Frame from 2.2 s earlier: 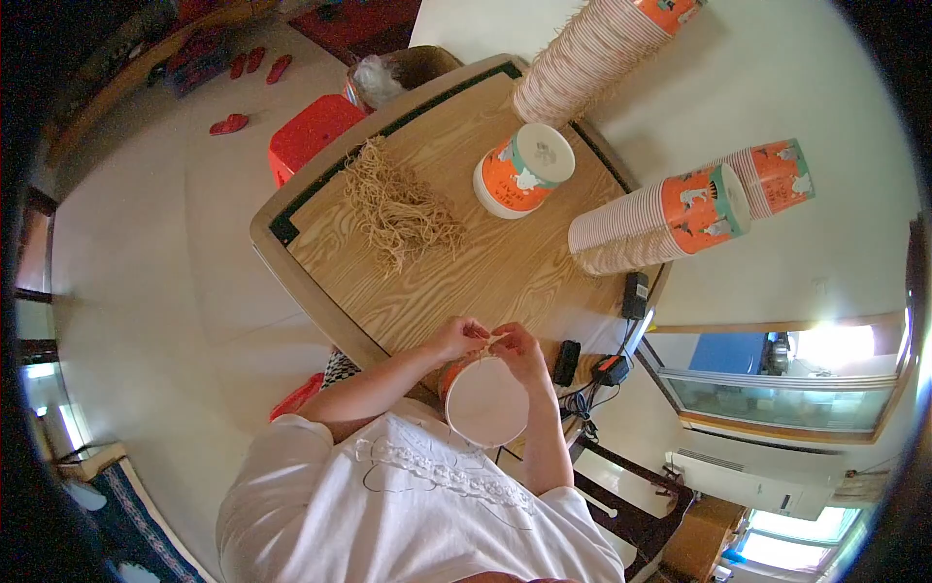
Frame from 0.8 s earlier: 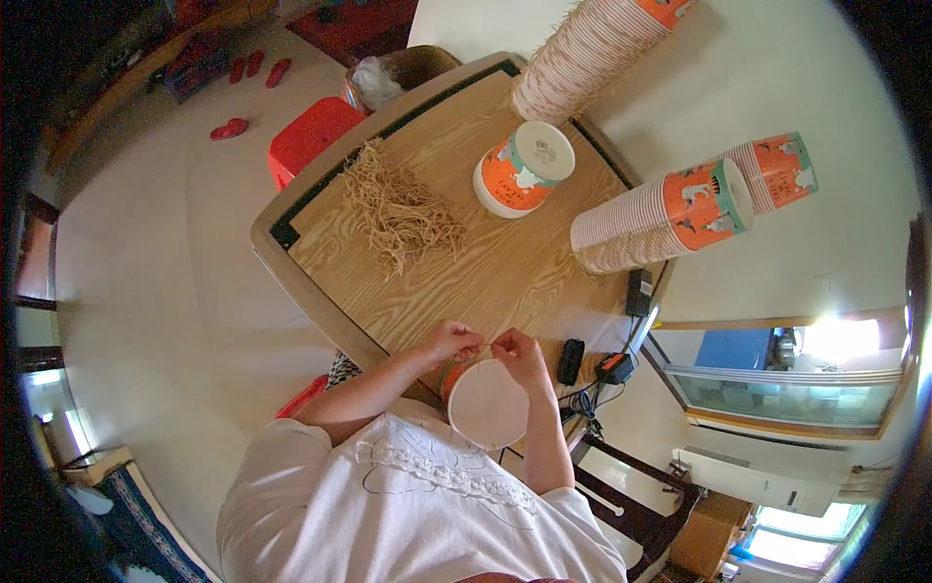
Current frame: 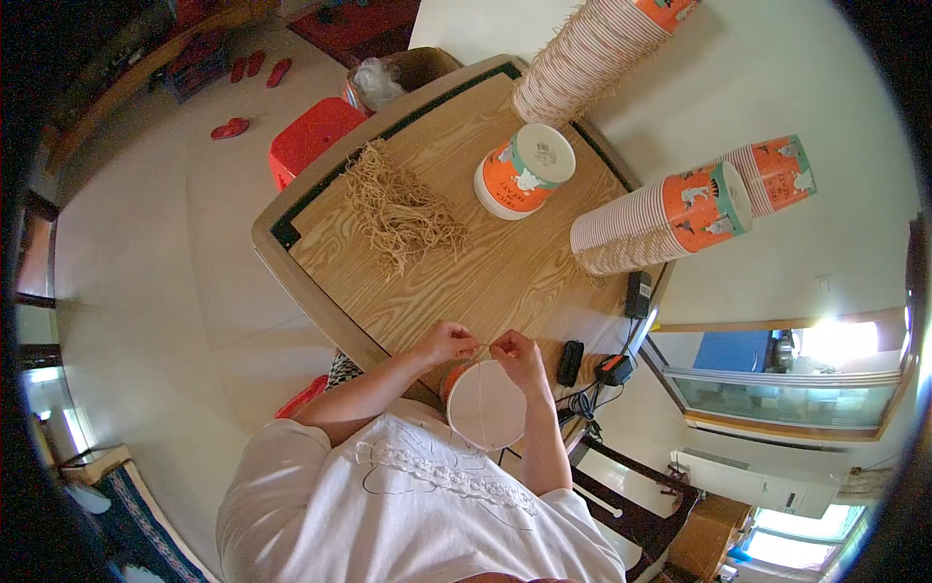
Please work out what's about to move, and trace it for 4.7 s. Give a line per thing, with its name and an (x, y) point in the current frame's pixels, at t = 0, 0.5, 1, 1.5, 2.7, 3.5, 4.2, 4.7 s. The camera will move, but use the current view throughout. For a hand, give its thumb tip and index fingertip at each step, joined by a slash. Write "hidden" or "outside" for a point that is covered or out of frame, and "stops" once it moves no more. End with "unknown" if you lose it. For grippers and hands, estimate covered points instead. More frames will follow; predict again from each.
orange paper bucket with white inside: (485, 402) (485, 403) (484, 397) (479, 395) (480, 394) (472, 391) (468, 376) (471, 385)
piece of brown twine: (482, 354) (486, 352) (486, 358) (482, 358) (482, 355) (469, 363) (450, 380) (447, 399)
left hand: (478, 340)/(475, 346) (484, 342)/(481, 345) (488, 336)/(484, 333) (488, 337)/(486, 333) (484, 334)/(483, 328) (483, 340)/(482, 338) (489, 334)/(492, 328) (484, 343)/(485, 340)

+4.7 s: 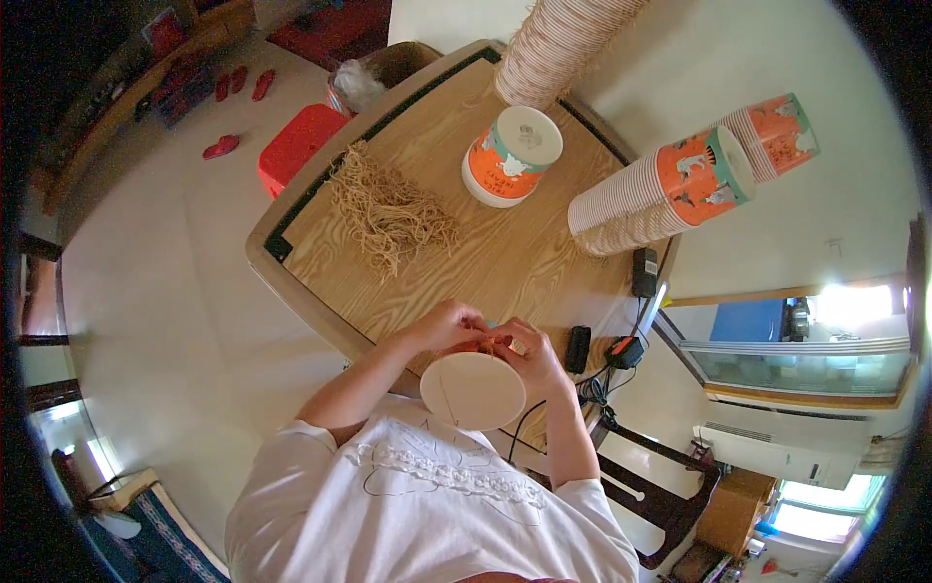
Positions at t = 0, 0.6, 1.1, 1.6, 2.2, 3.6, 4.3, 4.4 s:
piece of brown twine: (450, 398) (449, 398) (444, 401) (443, 400) (442, 399) (448, 394) (459, 383) (463, 379)
right hand: (495, 348)/(492, 337) (503, 361)/(500, 351) (500, 373)/(500, 351) (499, 370)/(501, 351) (502, 366)/(502, 353) (498, 342)/(491, 340) stops

